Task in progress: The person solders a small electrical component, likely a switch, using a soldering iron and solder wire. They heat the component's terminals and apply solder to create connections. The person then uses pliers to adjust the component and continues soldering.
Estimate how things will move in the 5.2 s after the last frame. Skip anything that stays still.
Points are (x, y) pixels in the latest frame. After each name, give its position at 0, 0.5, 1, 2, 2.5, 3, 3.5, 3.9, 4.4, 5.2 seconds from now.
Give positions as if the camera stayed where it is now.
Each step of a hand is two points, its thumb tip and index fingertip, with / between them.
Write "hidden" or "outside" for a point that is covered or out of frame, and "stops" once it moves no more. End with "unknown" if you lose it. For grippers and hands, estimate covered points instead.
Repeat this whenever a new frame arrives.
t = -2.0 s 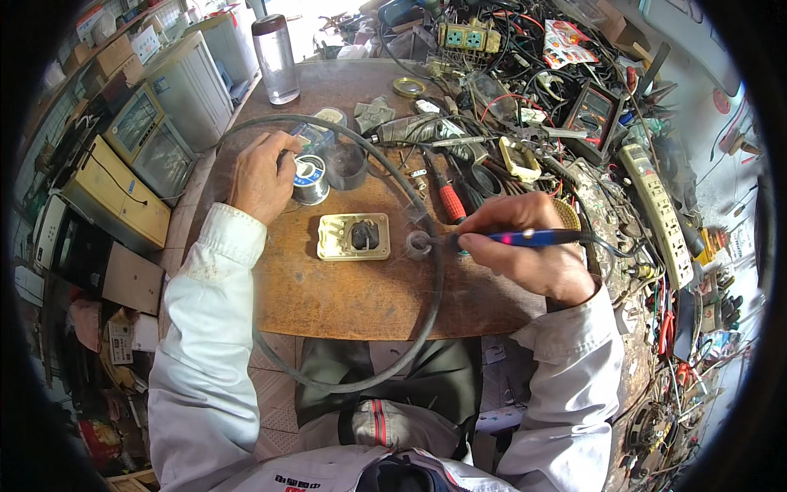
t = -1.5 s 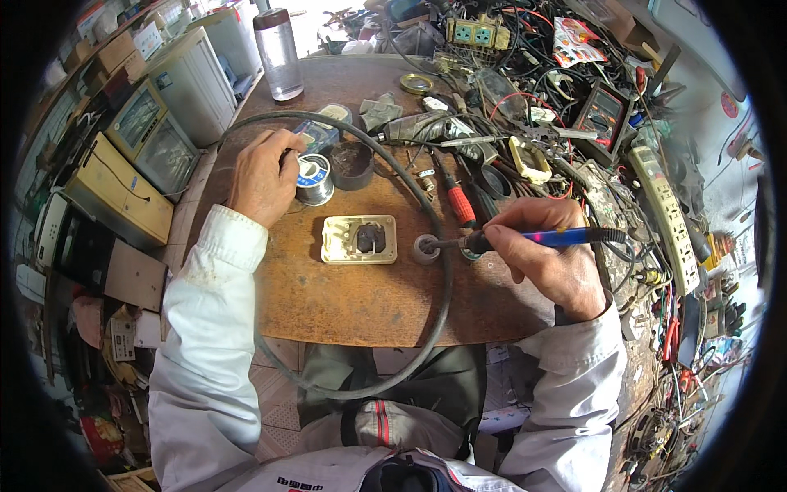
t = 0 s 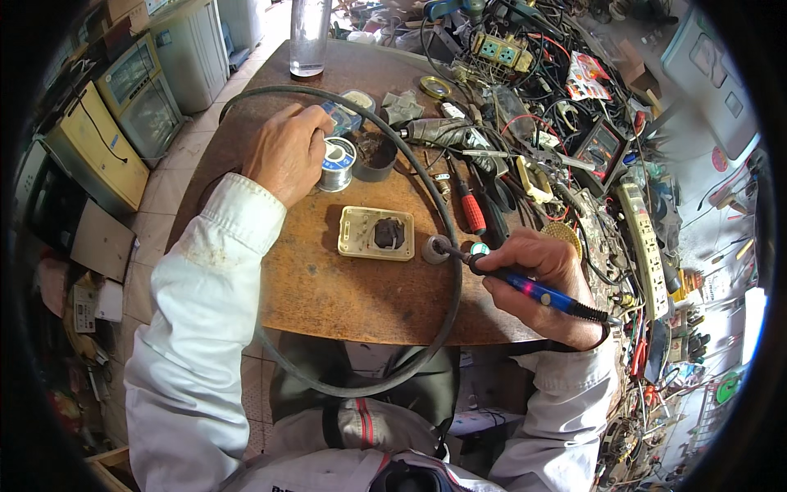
blue soldering iron: (519, 283) (531, 254) (515, 272) (521, 257) (513, 269) stops
left hand: (312, 132)/(320, 125) (314, 132)/(322, 127) (321, 133)/(325, 128) (313, 136)/(322, 129) (315, 139)/(322, 132) (413, 226)/(440, 180) (417, 250)/(446, 204) (420, 249)/(446, 198) (420, 251)/(440, 199) (424, 248)/(450, 200)
right hand: (491, 282)/(483, 265) (498, 239)/(497, 248) (488, 275)/(482, 257) (489, 249)/(488, 243) (478, 264)/(474, 245) (478, 259)/(477, 244) (475, 256)/(489, 250) (479, 246)/(488, 248) (476, 253)/(484, 254) (481, 254)/(486, 250)

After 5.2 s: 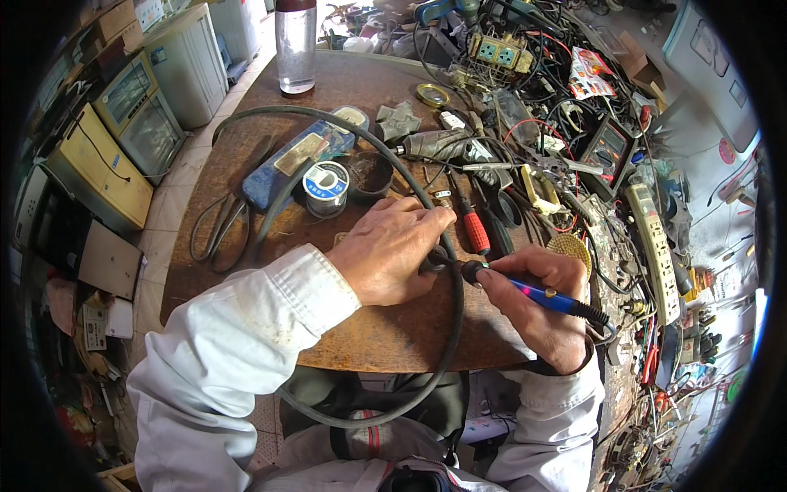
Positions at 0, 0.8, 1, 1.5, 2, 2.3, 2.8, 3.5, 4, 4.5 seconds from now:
blue soldering iron: (519, 287) (520, 292) (521, 291) (523, 289) (521, 295) (521, 294) (506, 311) (504, 311) (517, 302) (515, 303)
right hand: (483, 279)/(489, 273) (487, 291)/(488, 278) (487, 285)/(491, 277) (492, 282)/(495, 276) (486, 291)/(490, 277) (482, 276)/(494, 280) (473, 293)/(484, 284) (484, 310)/(471, 294) (490, 294)/(495, 279) (485, 294)/(490, 281)

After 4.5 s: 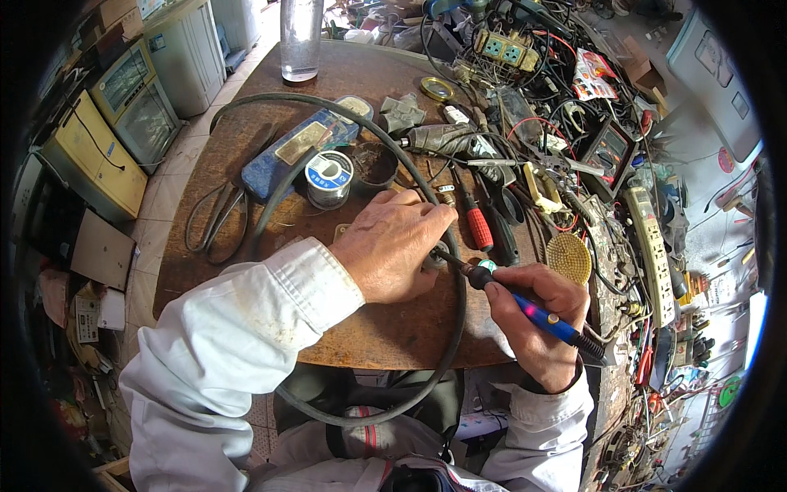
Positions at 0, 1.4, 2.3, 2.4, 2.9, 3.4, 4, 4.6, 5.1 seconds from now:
blue soldering iron: (519, 301) (506, 316) (509, 313) (512, 313) (512, 309) (509, 312) (506, 311) (513, 300) (530, 300)
left hand: (426, 270)/(450, 220) (424, 269)/(451, 221) (425, 269)/(451, 221) (427, 270)/(453, 222) (426, 270)/(453, 221) (428, 268)/(451, 222) (427, 267)/(448, 222) (432, 269)/(452, 221) (446, 253)/(459, 230)
right hand: (489, 292)/(495, 278) (478, 305)/(484, 288) (479, 299)/(485, 283) (480, 297)/(488, 283) (478, 290)/(489, 283) (483, 316)/(470, 292) (475, 296)/(486, 283) (487, 285)/(495, 279) (506, 303)/(504, 277)

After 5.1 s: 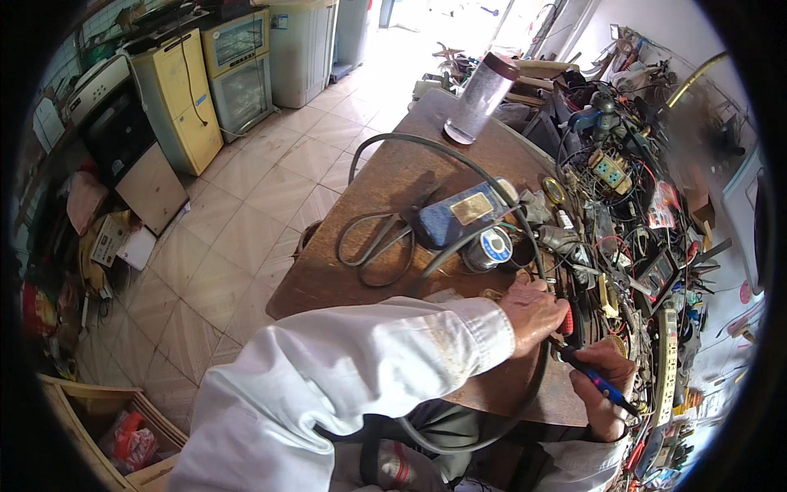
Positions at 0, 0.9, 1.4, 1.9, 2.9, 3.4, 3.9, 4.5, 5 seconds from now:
blue soldering iron: (590, 375) (588, 374) (582, 371) (574, 375) (584, 375) (582, 369) stops
left hand: (527, 328)/(544, 313) (524, 336)/(539, 313) (515, 339)/(544, 301) (568, 365)/(591, 331) (590, 376)/(608, 360) (519, 326)/(533, 304) (513, 337)/(532, 318) (515, 336)/(532, 319) (527, 328)/(540, 307)
right hand: (572, 375)/(578, 355) (567, 379)/(572, 361) (568, 361)/(566, 354) (558, 364)/(563, 348) (559, 367)/(566, 349) (566, 358)/(565, 356) (570, 365)/(570, 354) stops

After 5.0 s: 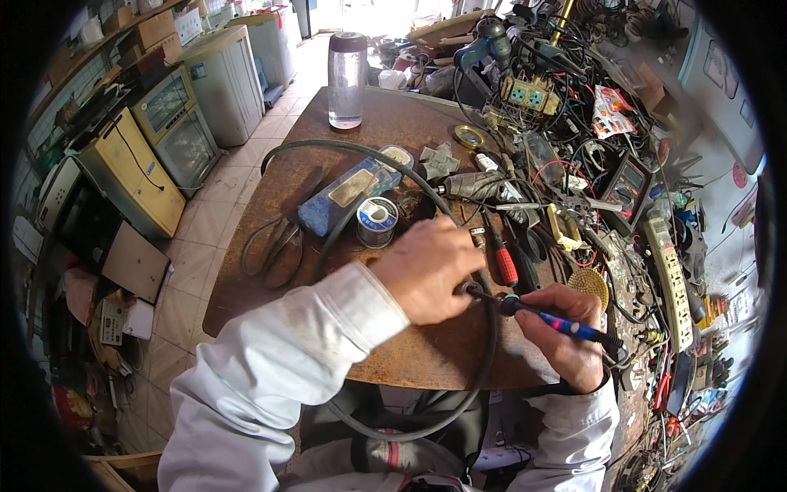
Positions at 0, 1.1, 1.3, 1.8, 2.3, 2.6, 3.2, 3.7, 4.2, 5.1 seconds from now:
blue soldering iron: (545, 319) (551, 299) (550, 293) (550, 299) (551, 297) (547, 294) (552, 295) (549, 292) stops
left hand: (460, 290)/(469, 264) (347, 198)/(343, 186) (353, 196)/(348, 187) (370, 197)/(368, 189) (373, 206)/(370, 192) (349, 229)/(350, 208) (354, 266)/(355, 249) (385, 197)/(387, 189) (385, 205)/(386, 201) (384, 194)/(378, 193)
right hand: (518, 315)/(520, 306) (526, 309)/(528, 295) (529, 300)/(528, 291) (529, 306)/(530, 294) (527, 305)/(528, 293) (527, 302)/(529, 292) (531, 301)/(531, 288) (525, 298)/(527, 289) stops

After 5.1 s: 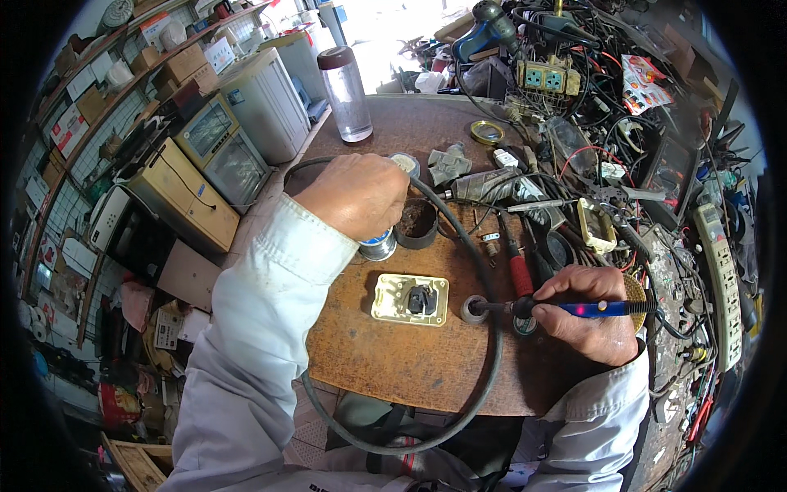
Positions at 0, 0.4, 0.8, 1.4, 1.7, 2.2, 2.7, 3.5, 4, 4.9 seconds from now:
left hand: (388, 204)/(382, 203) (384, 277)/(380, 269) (387, 282)/(383, 273) (395, 287)/(390, 276) (404, 291)/(395, 281) (405, 284)/(400, 274) (407, 287)/(402, 277) (403, 287)/(410, 278) (407, 288)/(412, 281) (407, 293)/(405, 288)

